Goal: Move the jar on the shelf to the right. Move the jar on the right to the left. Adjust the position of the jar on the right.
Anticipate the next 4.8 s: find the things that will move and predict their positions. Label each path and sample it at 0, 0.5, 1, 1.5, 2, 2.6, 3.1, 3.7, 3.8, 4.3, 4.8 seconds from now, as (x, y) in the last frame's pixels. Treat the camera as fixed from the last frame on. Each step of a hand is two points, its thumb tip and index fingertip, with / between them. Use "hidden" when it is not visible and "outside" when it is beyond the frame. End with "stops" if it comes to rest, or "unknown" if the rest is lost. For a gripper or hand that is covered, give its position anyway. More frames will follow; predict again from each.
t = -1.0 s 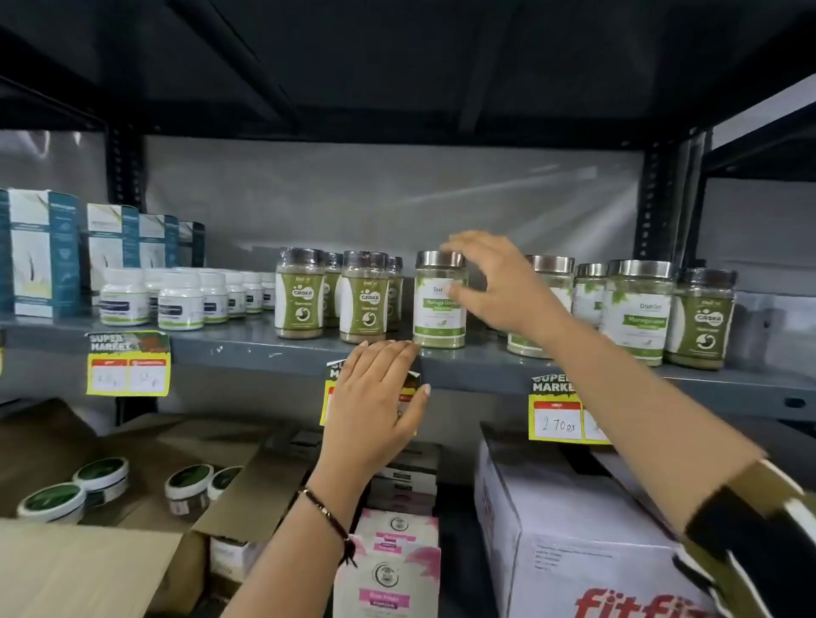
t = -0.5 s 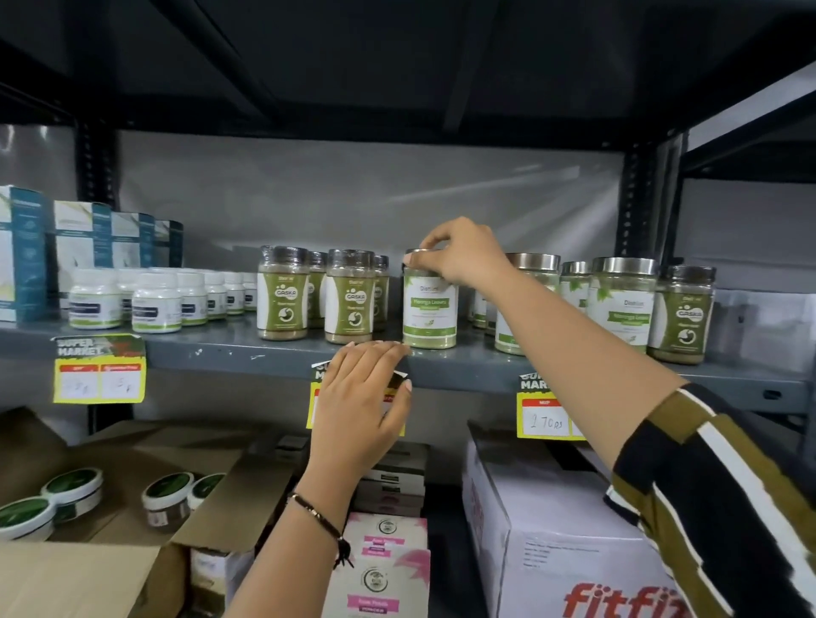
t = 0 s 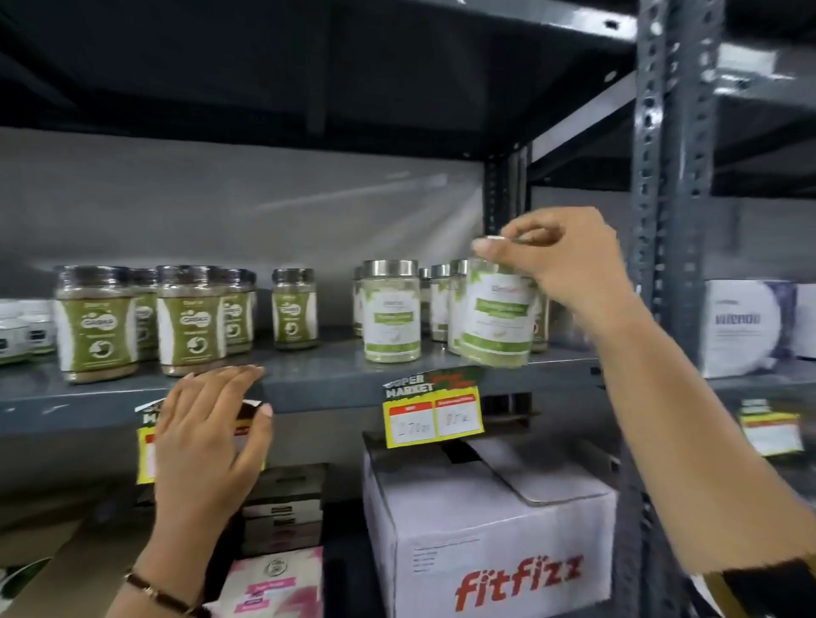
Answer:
silver-lidded moringa jar with white and green label: (498, 303) (576, 310) (564, 310) (564, 310) (564, 310) (564, 310) (568, 303) (550, 303) (548, 304) stops
dark-lidded olive green Gaska jar: (524, 308) (524, 308) (524, 308) (524, 306) (302, 269) (279, 315) stops
right hand: (470, 238)/(497, 239) (543, 257)/(580, 267) (530, 261)/(522, 252) (507, 273)/(536, 264) (272, 199)/(313, 207) (259, 256)/(293, 241) (545, 318)/(606, 287) (525, 329)/(577, 316) (526, 329)/(571, 320) (525, 326)/(564, 324) (525, 327)/(565, 323)

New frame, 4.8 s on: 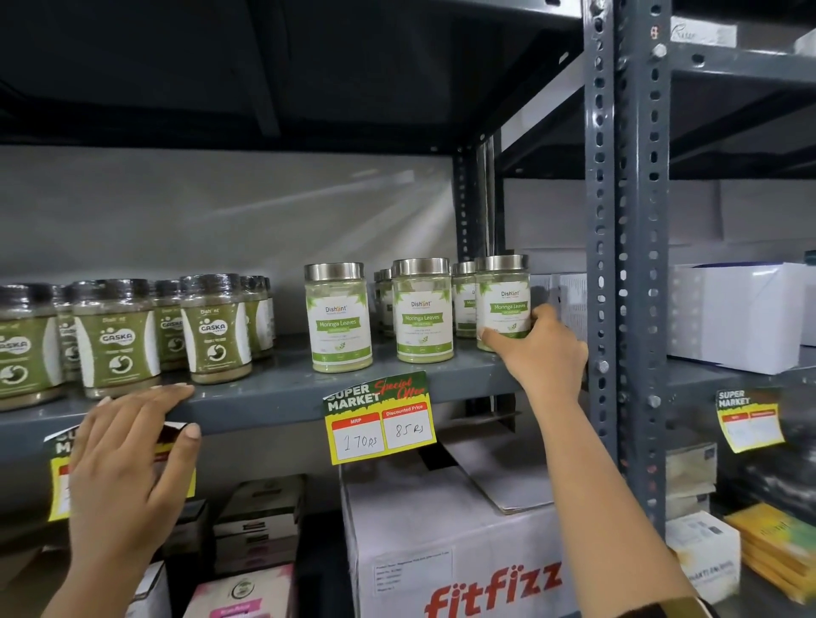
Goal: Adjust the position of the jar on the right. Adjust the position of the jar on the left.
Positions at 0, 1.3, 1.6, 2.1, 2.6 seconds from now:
right hand: (485, 326)/(527, 320) (406, 343)/(452, 320) (407, 341)/(452, 318) (231, 327)/(250, 289) (193, 348)/(234, 321)

